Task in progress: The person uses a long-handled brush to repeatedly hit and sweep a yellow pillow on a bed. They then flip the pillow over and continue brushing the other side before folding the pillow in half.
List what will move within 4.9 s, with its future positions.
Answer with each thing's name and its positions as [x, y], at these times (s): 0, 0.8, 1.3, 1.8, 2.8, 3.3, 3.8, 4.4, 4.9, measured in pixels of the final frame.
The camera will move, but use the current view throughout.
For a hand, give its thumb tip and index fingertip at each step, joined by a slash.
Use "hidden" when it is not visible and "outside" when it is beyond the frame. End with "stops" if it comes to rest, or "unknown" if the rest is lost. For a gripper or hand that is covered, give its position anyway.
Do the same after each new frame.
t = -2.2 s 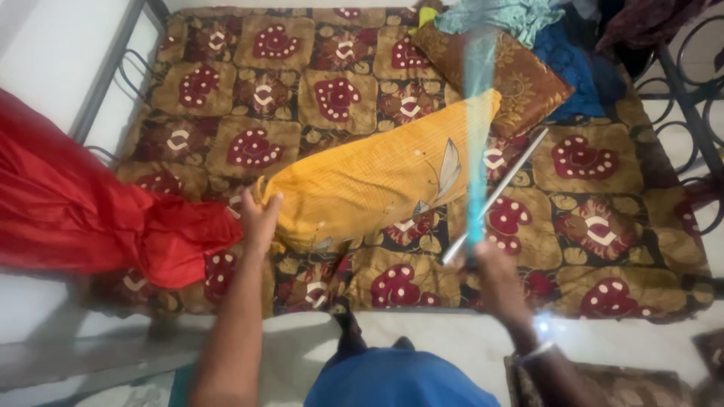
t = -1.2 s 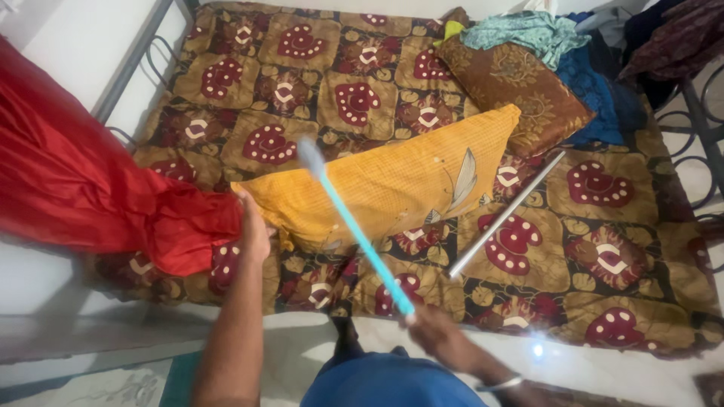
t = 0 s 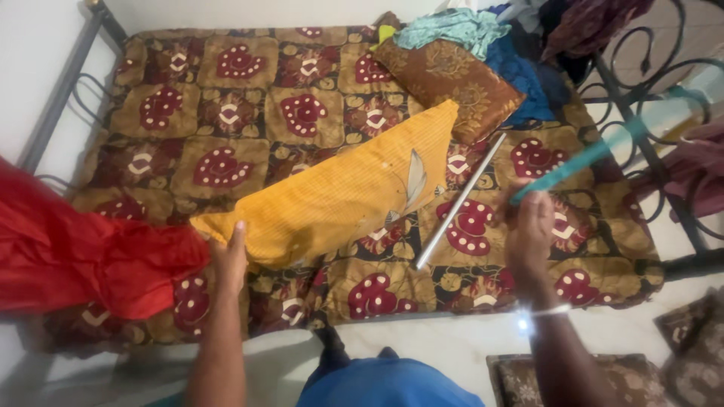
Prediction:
yellow leaf-print pillow: [337, 192] [336, 194] [328, 202] [318, 191] [321, 189] [313, 197] [319, 189] stops
turquoise long-handled brush: [600, 149] [458, 196] [423, 200] [477, 176] [409, 92] [383, 71] [303, 116] [231, 115] [226, 129]
left hand: [240, 226]/[229, 226] [238, 228]/[236, 225] [258, 247]/[257, 248] [261, 231]/[230, 221] [258, 226]/[251, 231] [241, 252]/[239, 259] [249, 277]/[247, 282] [271, 206]/[277, 206] [265, 166]/[249, 164]
right hand: [534, 197]/[507, 202] [440, 241]/[428, 253] [412, 245]/[403, 258] [430, 202]/[421, 204] [410, 159]/[401, 174] [397, 136]/[389, 145] [335, 156]/[332, 174] [289, 166]/[287, 180] [269, 182]/[267, 191]

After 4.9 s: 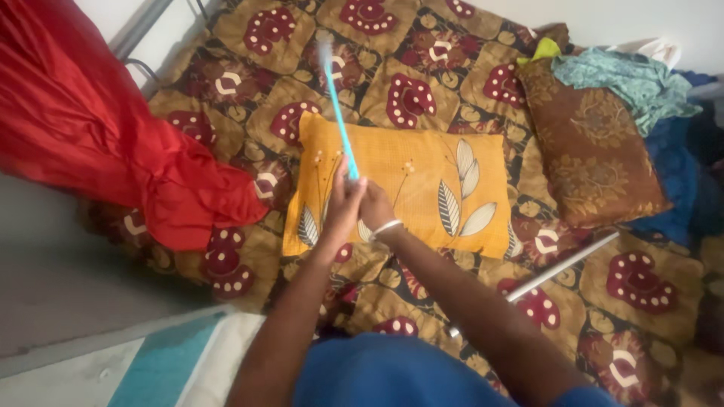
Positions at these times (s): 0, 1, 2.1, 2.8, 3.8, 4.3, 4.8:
turquoise long-handled brush: [339, 119] [374, 113] [492, 167] [484, 213] [509, 278] [507, 258] [459, 257]
left hand: [364, 185]/[347, 166] [371, 225]/[374, 236] [412, 277]/[410, 261] [417, 290]/[411, 271] [409, 291]/[404, 276] [412, 296]/[408, 282] [409, 310]/[405, 295]
right hand: [358, 193]/[351, 199] [377, 211]/[371, 207] [442, 239]/[439, 233] [487, 257]/[490, 258] [475, 326]/[472, 330] [496, 310]/[491, 324] [459, 315]/[462, 329]

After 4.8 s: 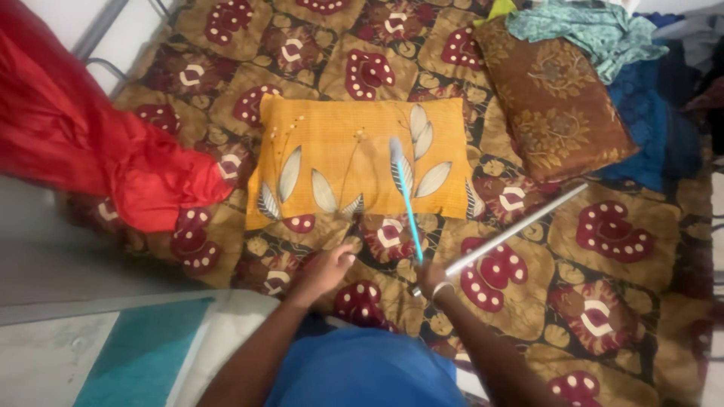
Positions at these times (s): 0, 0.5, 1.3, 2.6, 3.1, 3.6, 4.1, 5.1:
turquoise long-handled brush: [408, 206] [354, 202] [343, 185] [224, 118] [225, 91] [240, 120] [245, 92] [414, 112]
left hand: [353, 255]/[351, 243] [314, 252]/[315, 243] [256, 223]/[263, 223] [160, 162]/[190, 164] [172, 164]/[199, 178] [178, 175]/[189, 175] [204, 193]/[214, 190] [296, 197]/[298, 195]
right hand: [412, 260]/[416, 273] [371, 255]/[377, 263] [323, 221]/[325, 222] [299, 128]/[310, 127] [292, 110]/[301, 104] [291, 114]/[307, 111] [282, 122]/[294, 121] [409, 140]/[408, 148]

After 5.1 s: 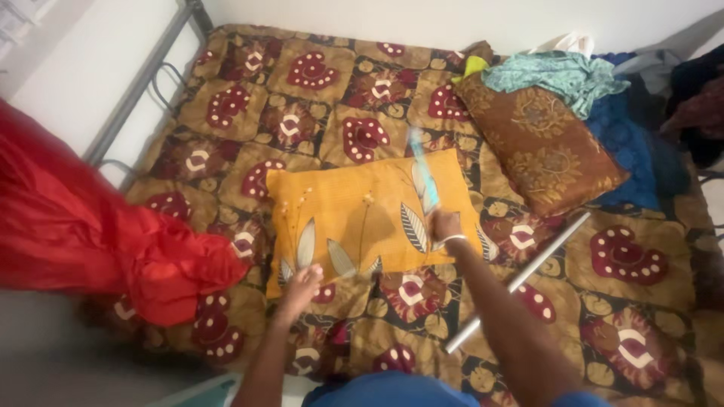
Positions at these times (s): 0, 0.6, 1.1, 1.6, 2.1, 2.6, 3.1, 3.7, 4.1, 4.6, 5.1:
turquoise long-handled brush: [425, 175] [626, 154] [574, 233] [555, 233] [526, 160] [494, 142] [490, 134] [574, 199] [447, 289] [401, 316] [414, 285]
left hand: [321, 267]/[321, 264] [364, 274]/[358, 270] [381, 284]/[376, 277] [379, 286]/[374, 279] [364, 278]/[357, 275] [355, 286]/[345, 281] [338, 305]/[332, 299] [309, 285]/[301, 278] [294, 277]/[282, 270] [288, 262]/[290, 270] [279, 274]/[284, 275]
right hand: [424, 201]/[423, 208] [571, 212]/[551, 216] [544, 288]/[525, 296] [541, 286]/[519, 294] [504, 195]/[486, 204] [488, 171]/[473, 182] [485, 192]/[469, 201] [498, 250]/[475, 255] [404, 305]/[392, 310] [393, 350]/[395, 354] [376, 322]/[380, 329]

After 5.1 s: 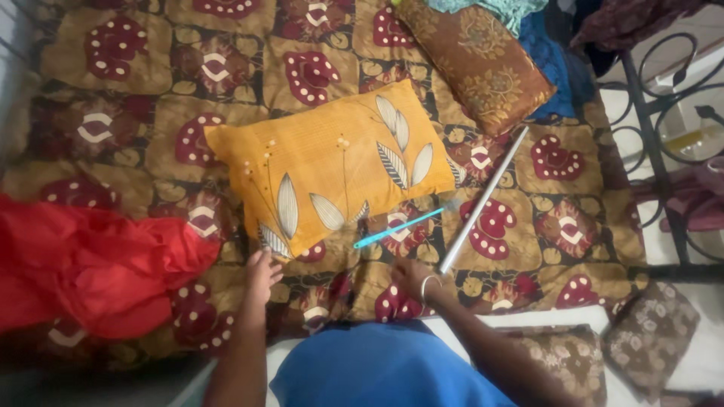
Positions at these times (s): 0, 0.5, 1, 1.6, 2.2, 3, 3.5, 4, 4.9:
turquoise long-handled brush: [407, 224] [407, 224] [414, 226] [434, 101] [510, 32] stops
silver metal rod: [484, 200] [484, 200] [484, 200] [484, 200] [481, 194] [460, 165] [417, 194] [578, 80] [451, 85]
left hand: [267, 247]/[269, 246] [297, 276]/[299, 278] [318, 333]/[311, 329] [335, 303]/[327, 300] [333, 273]/[324, 268] [294, 241]/[285, 237] [282, 236]/[277, 238] [281, 236]/[275, 239] [288, 249]/[288, 247]
right hand: [395, 267]/[397, 272] [453, 289]/[456, 287] [421, 236]/[417, 219] [481, 136]/[483, 129] [455, 226]/[467, 229] [457, 199]/[457, 206] [423, 226]/[425, 233] [478, 175]/[472, 181] [434, 192]/[426, 205]

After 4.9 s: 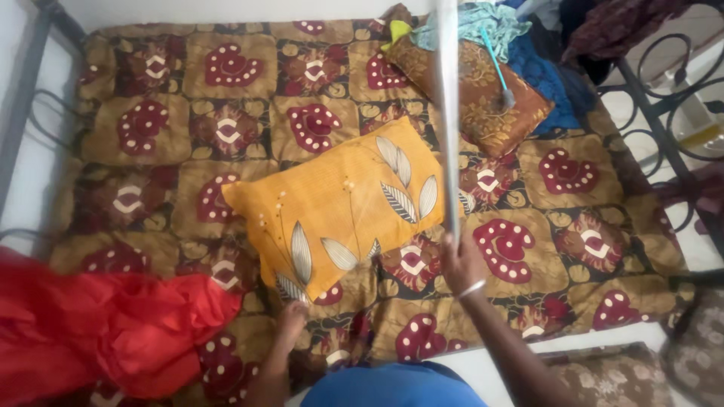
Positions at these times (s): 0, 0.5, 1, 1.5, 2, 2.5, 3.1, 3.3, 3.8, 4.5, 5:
silver metal rod: [450, 130] [382, 235] [371, 242] [336, 181] [327, 221] [308, 261] [165, 262] [288, 309] [550, 180] [509, 159] [499, 255]
left hand: [310, 302]/[310, 300] [350, 318]/[348, 320] [394, 299]/[390, 292] [384, 301]/[368, 300] [364, 304]/[370, 311] [334, 333]/[332, 341] [290, 367]/[294, 367] [326, 362]/[327, 373] [445, 312]/[437, 301] [474, 300]/[450, 285] [326, 325]/[304, 317]
right hand: [445, 236]/[440, 249] [411, 306]/[415, 316] [393, 326]/[384, 311] [403, 293]/[394, 310] [439, 298]/[434, 313] [436, 297]/[435, 314] [447, 298]/[447, 315] [442, 298]/[442, 312] [439, 297]/[420, 304] [461, 241]/[460, 245] [493, 314]/[497, 321]

